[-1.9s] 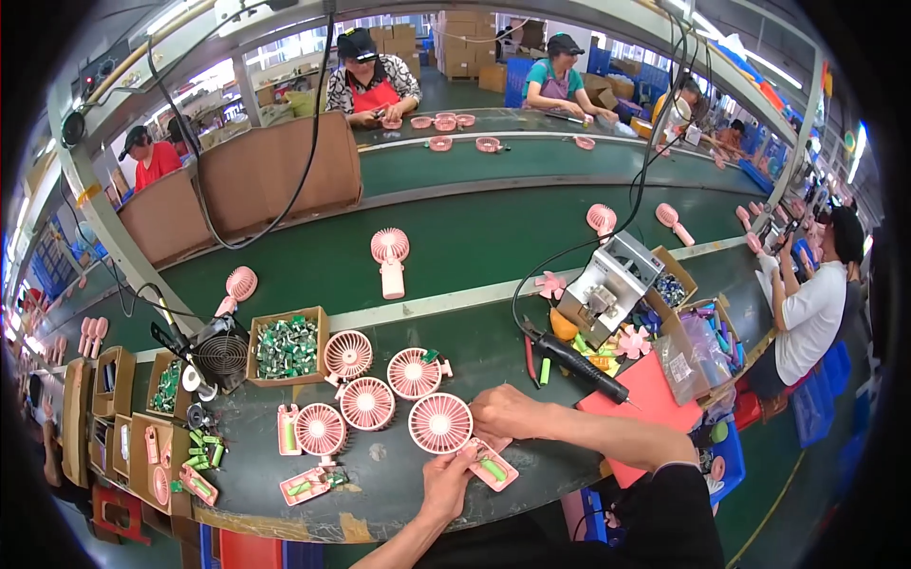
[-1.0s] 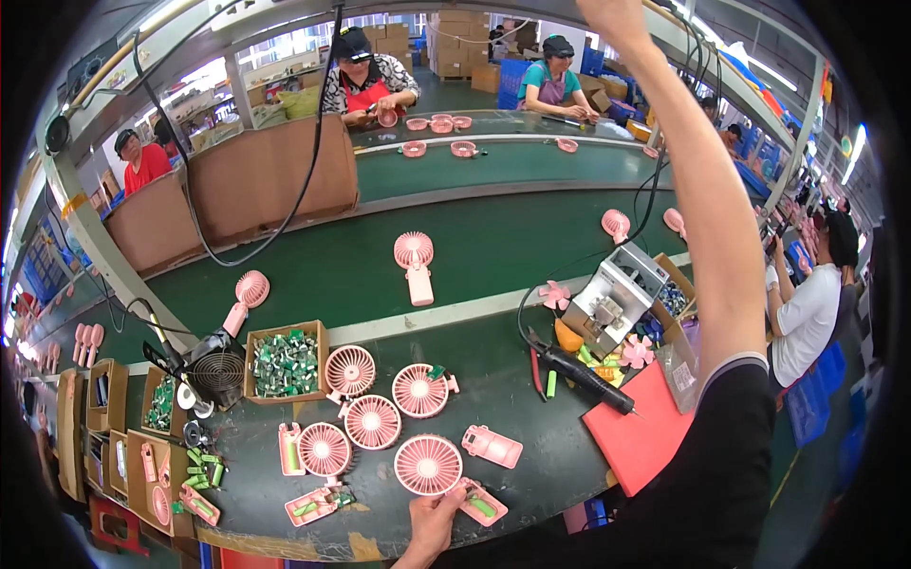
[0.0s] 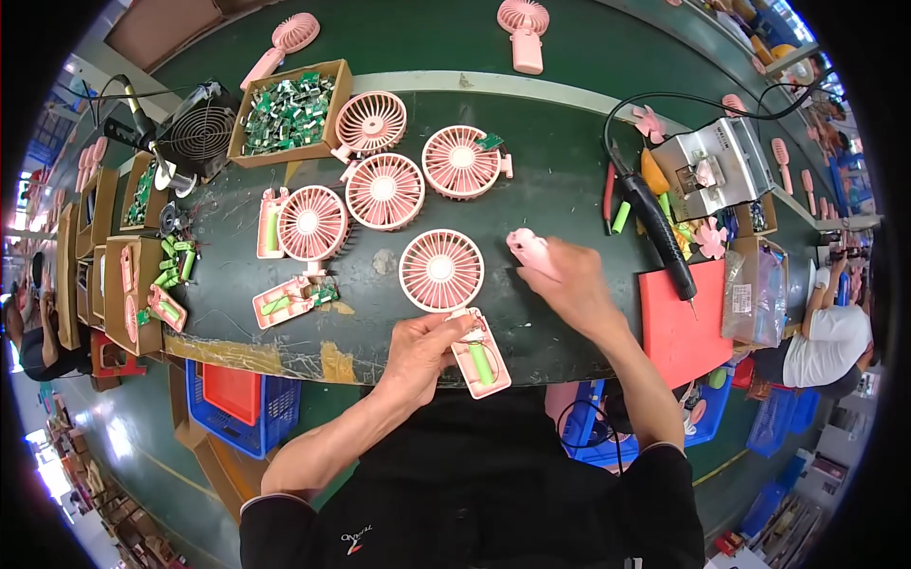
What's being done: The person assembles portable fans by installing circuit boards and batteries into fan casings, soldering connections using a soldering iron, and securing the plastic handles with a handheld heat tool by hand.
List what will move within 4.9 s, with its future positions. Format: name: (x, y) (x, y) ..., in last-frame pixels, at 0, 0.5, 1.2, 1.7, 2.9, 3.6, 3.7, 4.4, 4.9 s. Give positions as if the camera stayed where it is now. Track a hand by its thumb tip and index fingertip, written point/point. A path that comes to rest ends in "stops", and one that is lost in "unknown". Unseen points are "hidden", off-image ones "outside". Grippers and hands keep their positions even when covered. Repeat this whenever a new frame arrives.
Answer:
pink portable fan: (453, 300) (458, 298) (478, 279) (487, 274) (449, 264) (477, 267) (474, 268) (520, 268) (562, 257)
pink fan handle cover: (535, 256) (548, 272) (529, 317) (526, 317) (491, 320) (488, 336) (492, 332) (522, 319) (558, 306)
left hand: (466, 317)/(476, 321) (471, 313)/(482, 320) (471, 279)/(506, 290) (480, 281)/(508, 287) (462, 288)/(471, 280) (471, 302)/(489, 297) (473, 307)/(494, 293) (523, 319)/(527, 304) (559, 309)/(560, 293)
right hand: (527, 273)/(535, 255) (561, 292)/(557, 248) (530, 340)/(551, 304) (517, 338)/(534, 309) (488, 355)/(482, 351) (457, 385)/(447, 374) (461, 382)/(461, 374) (496, 354)/(484, 329) (526, 343)/(517, 314)

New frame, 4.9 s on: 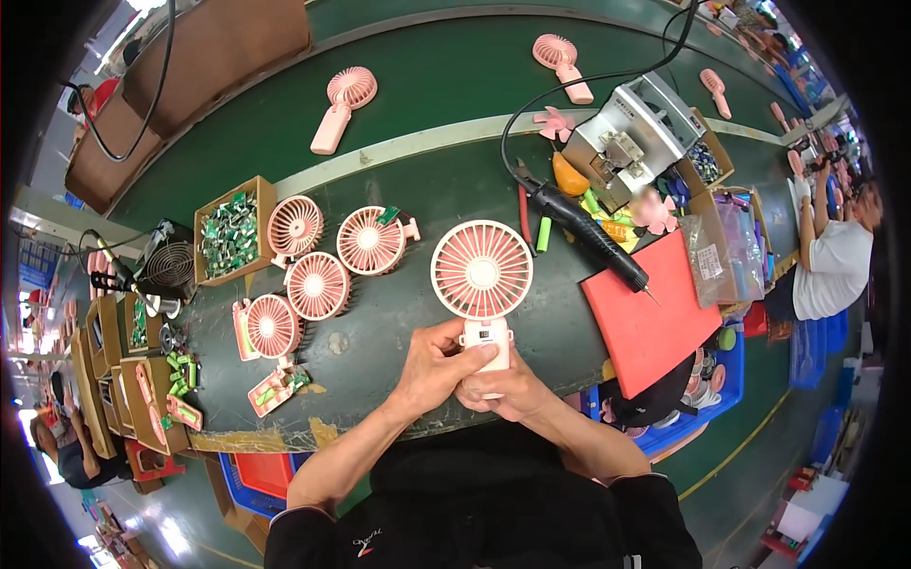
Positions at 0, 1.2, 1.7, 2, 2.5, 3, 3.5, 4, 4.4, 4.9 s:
pink portable fan: (484, 300) (465, 265) (499, 177) (576, 109) (512, 211) (467, 226) (479, 225) stops
pink fan handle cover: (487, 349) (462, 312) (491, 224) (555, 163) (499, 261) (466, 273) (478, 272) stops
black corded electric screwdriver: (592, 236) (652, 222) (643, 243) (636, 250) (638, 237) (690, 142) (640, 118) (549, 154) (524, 159) (571, 152)
left hand: (490, 350)/(494, 332) (482, 318)/(473, 290) (512, 249)/(508, 214) (575, 190)/(572, 146) (523, 277)/(517, 244) (487, 277)/(481, 248) (496, 278)/(492, 251) (501, 277)/(496, 259) stops
right hand: (470, 387)/(457, 364) (681, 176)/(639, 167) (686, 200)/(634, 189) (685, 204)/(629, 199) (677, 192)/(632, 187) (713, 110)/(693, 96) (646, 66)/(638, 75) (544, 165)/(540, 103) (503, 173)/(511, 119) (517, 166)/(546, 119)

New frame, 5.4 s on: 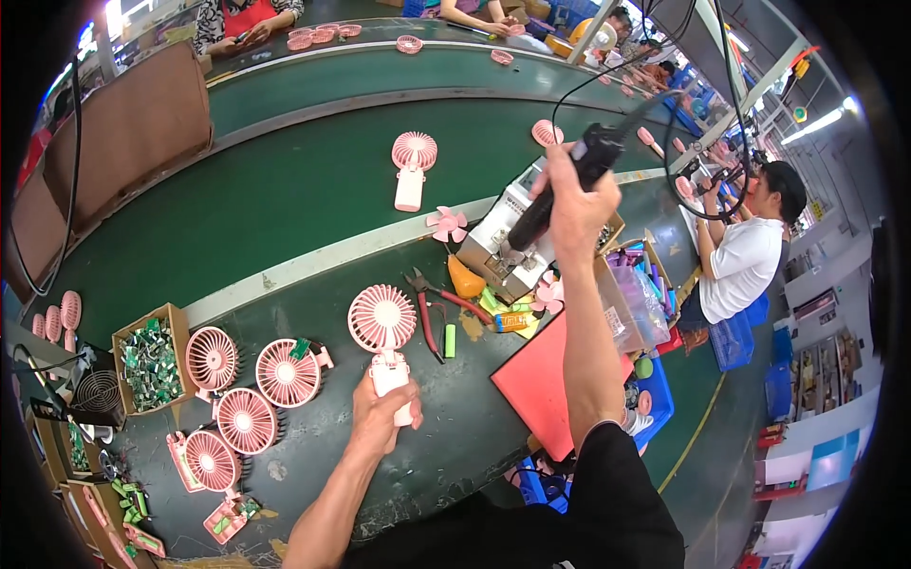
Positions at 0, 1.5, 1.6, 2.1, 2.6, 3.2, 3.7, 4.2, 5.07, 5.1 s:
pink portable fan: (386, 343) hidden hidden hidden (384, 340) (371, 343) (372, 343) (380, 340) (415, 318) (417, 317)
pink fan handle cover: (393, 387) hidden hidden hidden (396, 384) (378, 386) (379, 386) (396, 382) (415, 364) (413, 364)
black corded electric screwdriver: (562, 189) (406, 297) (416, 299) (413, 311) (564, 188) (477, 286) (449, 299) (452, 282) (632, 267) (631, 266)
right hand: (558, 147)/(560, 155) (340, 345)/(359, 295) (347, 343)/(371, 293) (353, 357)/(368, 288) (551, 152)/(559, 146) (497, 264)/(483, 225) (451, 299)/(452, 244) (378, 327)/(399, 280) (673, 261)/(626, 204) (676, 262)/(628, 204)

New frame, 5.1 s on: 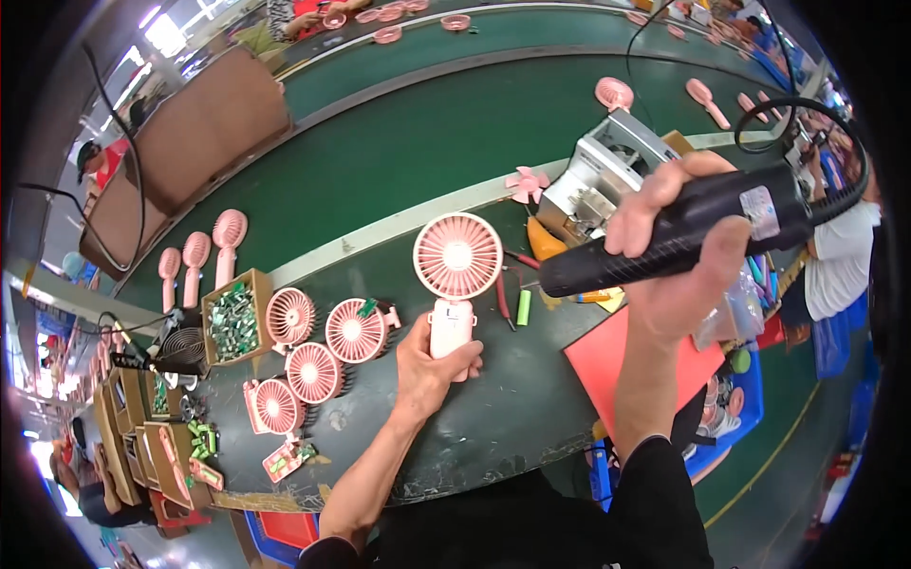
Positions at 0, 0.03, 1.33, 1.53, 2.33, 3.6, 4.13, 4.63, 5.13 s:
pink portable fan: (455, 284) (454, 284) (448, 154) stops
pink fan handle cover: (453, 333) (447, 332) (452, 174) stops
black corded electric screwdriver: (683, 232) (683, 231) (646, 193) (600, 195) (604, 287) (602, 339) stops
left hand: (478, 347)/(463, 318) (478, 349)/(464, 321) (421, 188)/(411, 174) (442, 344)/(452, 333) outside (515, 475)/(537, 487) (500, 482)/(533, 475) (507, 473)/(535, 474) (504, 466)/(536, 471)
right hand: (750, 229)/(687, 149) (753, 230)/(690, 149) (651, 163)/(635, 131) (573, 170)/(569, 145) (594, 316)/(611, 280) (470, 419)/(465, 421) (418, 287)/(413, 301) (456, 388)/(451, 394) (452, 396)/(445, 402)

